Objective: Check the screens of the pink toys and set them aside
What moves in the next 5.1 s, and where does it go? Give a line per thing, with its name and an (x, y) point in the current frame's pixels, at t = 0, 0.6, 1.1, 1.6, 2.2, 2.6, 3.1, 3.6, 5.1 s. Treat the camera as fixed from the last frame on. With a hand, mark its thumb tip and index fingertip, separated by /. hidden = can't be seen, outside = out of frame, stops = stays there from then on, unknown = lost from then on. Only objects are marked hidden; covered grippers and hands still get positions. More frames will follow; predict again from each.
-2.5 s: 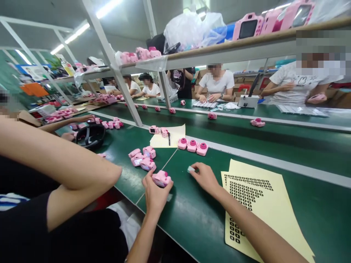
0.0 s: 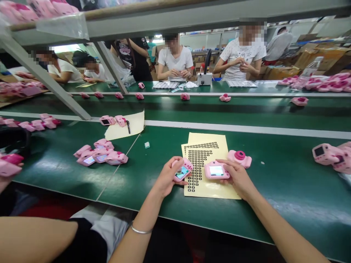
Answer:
pink toy camera: (184, 170) (187, 171) (187, 169) (185, 170) (185, 170) (183, 171) (185, 162) (189, 160) (191, 159)
pink toy camera: (217, 171) (218, 171) (218, 171) (217, 173) (216, 174) (209, 179) (205, 183) stops
left hand: (185, 159)/(184, 161) (194, 166)/(188, 167) (194, 164)/(189, 166) (192, 163)/(189, 167) (191, 162)/(191, 167) (186, 161)/(189, 165) (183, 152)/(187, 153) (130, 140)/(128, 138) (192, 154)/(193, 150)
right hand: (221, 163)/(215, 161) (223, 166)/(216, 163) (222, 166)/(215, 163) (222, 168)/(215, 164) (223, 168)/(215, 165) (217, 177)/(212, 170) (211, 160)/(210, 161) (208, 157)/(209, 159) (195, 158)/(194, 155)

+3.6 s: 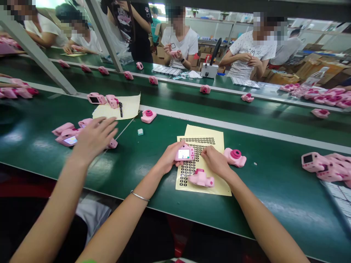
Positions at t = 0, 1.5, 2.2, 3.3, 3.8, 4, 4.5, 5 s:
pink toy camera: (185, 153) (187, 153) (270, 150) (276, 142) stops
pink toy camera: (201, 179) (201, 179) (203, 181) (197, 164) (209, 172) (215, 176) (236, 189) (227, 200)
left hand: (121, 123)/(118, 120) (190, 148)/(189, 143) (205, 207)/(216, 189) (203, 167)/(194, 153) unknown
right hand: (204, 152)/(204, 155) (192, 152)/(190, 149) (274, 152)/(280, 151) (200, 143)/(200, 145) outside unknown

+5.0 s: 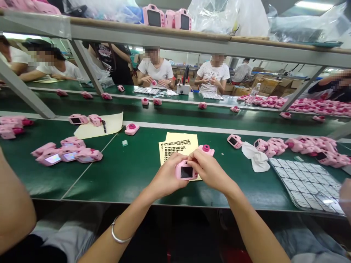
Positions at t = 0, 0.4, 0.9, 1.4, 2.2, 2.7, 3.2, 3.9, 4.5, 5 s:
pink toy camera: (186, 171) (190, 170) (183, 168) (176, 166) (174, 168) (193, 173) (234, 144) (229, 147) stops
pink toy camera: (206, 150) (206, 150) (206, 150) (206, 150) (206, 150) (206, 150) (208, 148) (185, 160) (175, 171) (171, 171)
small teal block: hidden hidden hidden (265, 124) (198, 136) stops
right hand: (190, 161)/(192, 166) (190, 164)/(196, 162) (278, 132)/(277, 135) (244, 125)/(241, 127) (179, 169)/(175, 160) (200, 173)/(198, 165) (234, 147)/(239, 145) (189, 159)/(188, 153) (179, 165)/(179, 156) (175, 164)/(175, 155)

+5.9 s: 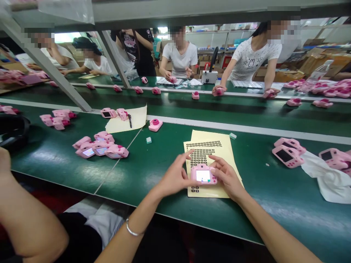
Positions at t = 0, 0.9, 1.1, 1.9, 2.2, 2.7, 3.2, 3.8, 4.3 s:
pink toy camera: (204, 175) (212, 174) stops
pink toy camera: (155, 125) (177, 144) (178, 155) (179, 159) (179, 160) (182, 172) (182, 175) (185, 174) (190, 171)
left hand: (198, 175)/(191, 149) (173, 142)/(177, 134) (179, 153)/(181, 142) (189, 167)/(181, 150) (195, 167)/(175, 149) (203, 174)/(174, 160) (204, 177)/(173, 164) (206, 179)/(178, 158) (208, 178)/(183, 154)
right hand: (210, 168)/(209, 156) (216, 154)/(214, 156) (214, 154)/(212, 155) (217, 148)/(218, 152) (209, 152)/(210, 156) (195, 162)/(194, 167) (193, 165)/(194, 169) (197, 165)/(199, 169) (200, 161)/(198, 161)

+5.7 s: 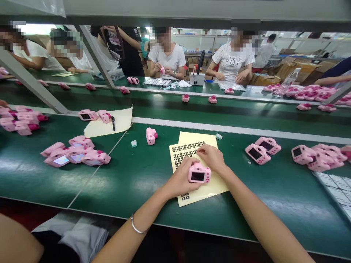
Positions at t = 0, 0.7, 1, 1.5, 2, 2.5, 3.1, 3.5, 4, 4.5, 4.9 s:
pink toy camera: (199, 174) (195, 168) (196, 169) (197, 170) (196, 169) (196, 169) (242, 156) (254, 156) stops
pink toy camera: (151, 136) (151, 136) (151, 136) (151, 136) (151, 136) (151, 136) (150, 138) (156, 139) (172, 175) (175, 177) (171, 183)
left hand: (202, 185)/(200, 163) (202, 177)/(198, 159) (202, 179)/(198, 158) (203, 179)/(200, 158) (199, 177)/(199, 157) (198, 163)/(197, 155) (159, 143)/(149, 125) (170, 143)/(159, 132) (178, 173)/(174, 162) (179, 177)/(176, 162) (182, 183)/(177, 170)
right hand: (200, 153)/(199, 154) (199, 159)/(200, 162) (199, 160)/(200, 163) (201, 160)/(202, 164) (199, 162)/(204, 164) (201, 170)/(196, 159) (244, 157)/(249, 155) (210, 158)/(207, 158) (193, 153)/(192, 154) (193, 152)/(193, 153) (192, 150)/(194, 153)

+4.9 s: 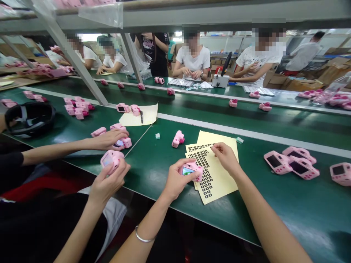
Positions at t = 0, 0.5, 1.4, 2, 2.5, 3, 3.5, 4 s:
pink toy camera: (191, 171) (192, 171) (195, 172) (199, 171) (209, 170) (230, 167) (253, 163) (277, 159)
pink toy camera: (178, 139) (178, 139) (178, 139) (178, 139) (178, 139) (173, 144) (203, 170) (209, 162)
left hand: (201, 174)/(196, 161) (201, 170)/(201, 161) (203, 170)/(201, 159) (205, 166)/(204, 158) (202, 165)/(205, 151) (177, 154)/(179, 137) (217, 188)/(207, 153) (208, 170)/(209, 153)
right hand: (212, 146)/(212, 150) (198, 167)/(198, 169) (199, 168)/(199, 169) (204, 166)/(204, 167) (216, 169)/(215, 163) unknown

